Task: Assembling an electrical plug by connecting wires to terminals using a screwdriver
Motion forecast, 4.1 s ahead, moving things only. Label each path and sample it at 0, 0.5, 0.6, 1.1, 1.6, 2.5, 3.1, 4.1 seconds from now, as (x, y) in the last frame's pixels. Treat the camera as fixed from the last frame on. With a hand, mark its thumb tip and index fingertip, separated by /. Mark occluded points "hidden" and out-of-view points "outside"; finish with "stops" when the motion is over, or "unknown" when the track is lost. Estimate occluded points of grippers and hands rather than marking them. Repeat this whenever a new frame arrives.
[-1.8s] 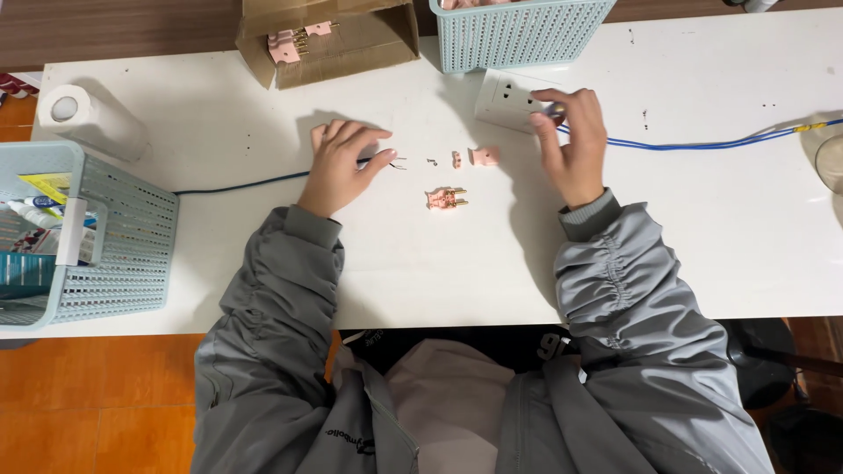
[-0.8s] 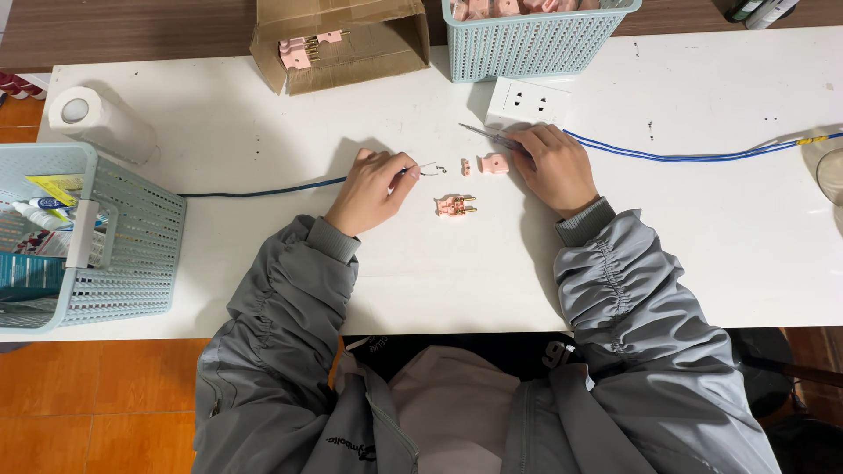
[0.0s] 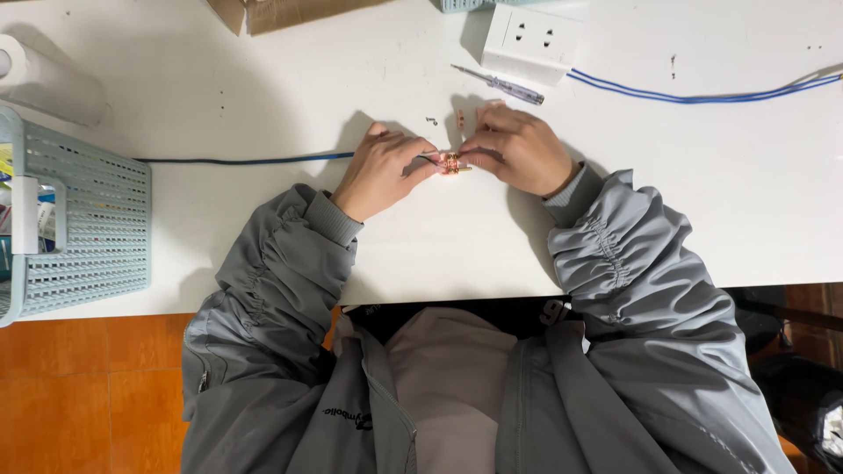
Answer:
brass terminal pin: (457, 155) (453, 160) (452, 160) (448, 160) (446, 158) (455, 141) stops
left hand: (438, 165)/(433, 158) (440, 159)/(435, 154) (442, 159)/(437, 154) (444, 161)/(436, 164) (437, 159)/(438, 162) (443, 175)/(428, 141) (421, 137)/(419, 145) (429, 141)/(427, 151)
right hand: (460, 161)/(466, 149) (460, 158)/(464, 153) (457, 160)/(460, 154) (451, 161)/(449, 158) (447, 161)/(447, 154) (453, 144)/(455, 138) (461, 136)/(461, 129) (460, 137)/(459, 133)

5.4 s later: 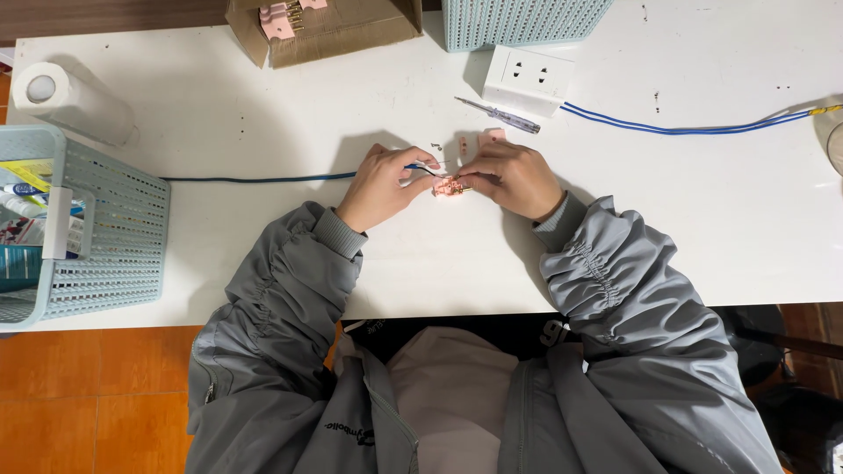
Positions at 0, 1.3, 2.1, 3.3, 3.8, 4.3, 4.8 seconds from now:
left hand: (435, 182)/(434, 168) (440, 195)/(437, 179) (433, 171)/(424, 182) (446, 191)/(431, 172) (441, 186)/(439, 173) stops
right hand: (461, 180)/(463, 174) (463, 179)/(463, 178) (454, 172)/(452, 164) (466, 170)/(467, 157) (460, 181)/(464, 174) (465, 181)/(470, 175) (457, 181)/(457, 176)

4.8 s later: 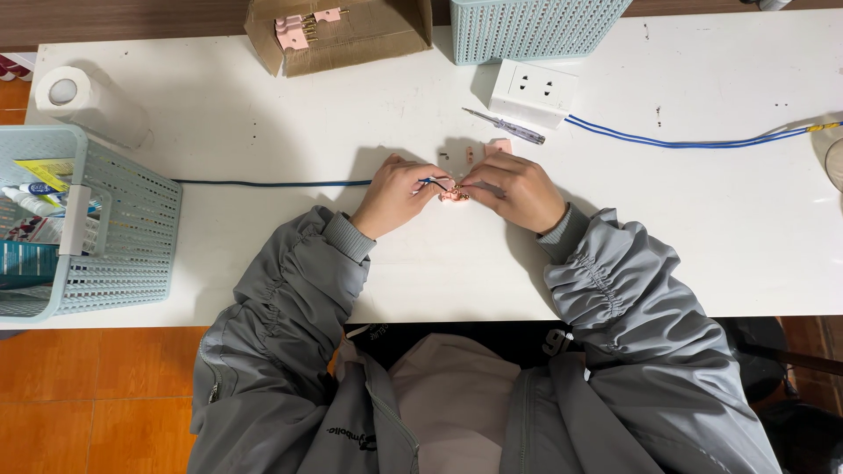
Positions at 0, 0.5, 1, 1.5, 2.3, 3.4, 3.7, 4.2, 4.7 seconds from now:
left hand: (450, 184)/(448, 182) (454, 182)/(454, 179) (452, 187)/(452, 181) (452, 190)/(450, 180) (437, 173)/(431, 183) (441, 181)/(435, 189) (449, 197)/(445, 177) (443, 200)/(446, 190) (445, 200)/(447, 189)
right hand: (464, 188)/(464, 184) (462, 183)/(459, 177) (457, 181)/(459, 173) (457, 178)/(462, 173) (467, 169)/(469, 166) (465, 183)/(466, 177) (464, 184)/(463, 181) (471, 187)/(466, 184) (471, 187)/(471, 188)

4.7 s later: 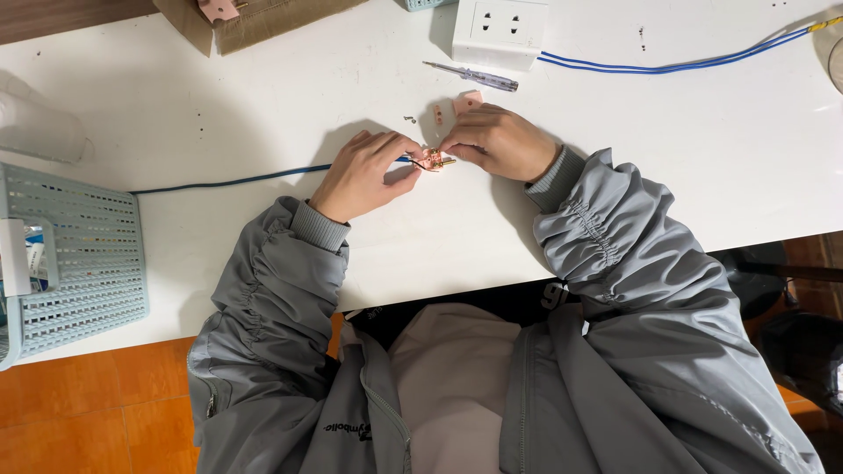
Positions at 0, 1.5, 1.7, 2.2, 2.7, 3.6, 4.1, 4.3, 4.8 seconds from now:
clear-handled tester screwdriver: (473, 76) (525, 47) (499, 74) (443, 122) (441, 125) (433, 124) (433, 131) stops
dark blue cable with stripped ends: (279, 174) (266, 175) (266, 175) (260, 176) (260, 175) (265, 176) stops
right hand: (445, 151)/(445, 152) (569, 30)/(566, 29) (532, 57)/(524, 30) (466, 112)/(453, 91) (464, 115)/(449, 93) (430, 127)/(433, 98) (431, 131)/(426, 107) (438, 123)/(426, 98) (432, 135)/(426, 105)

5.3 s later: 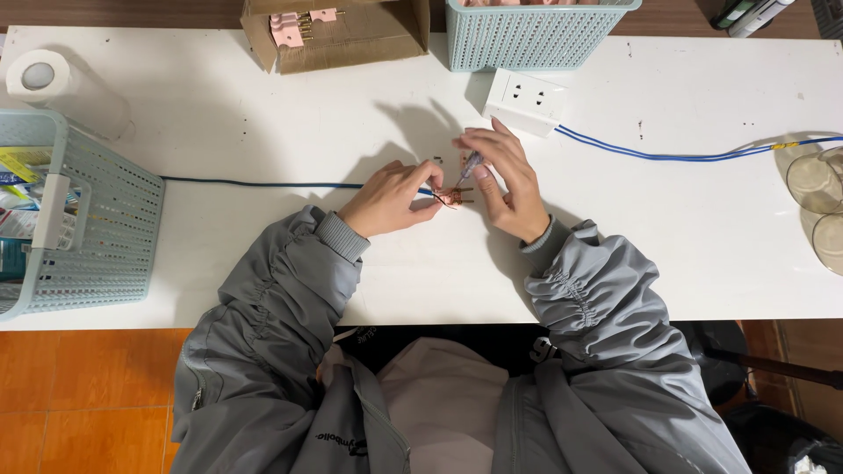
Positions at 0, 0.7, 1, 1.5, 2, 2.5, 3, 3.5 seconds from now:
right hand: (474, 165)/(461, 139) (470, 166)/(455, 143) (469, 169)/(457, 147) (463, 173)/(461, 150) (460, 178)/(459, 148) (470, 170)/(465, 145) (464, 169)/(463, 153) (464, 172)/(465, 149)

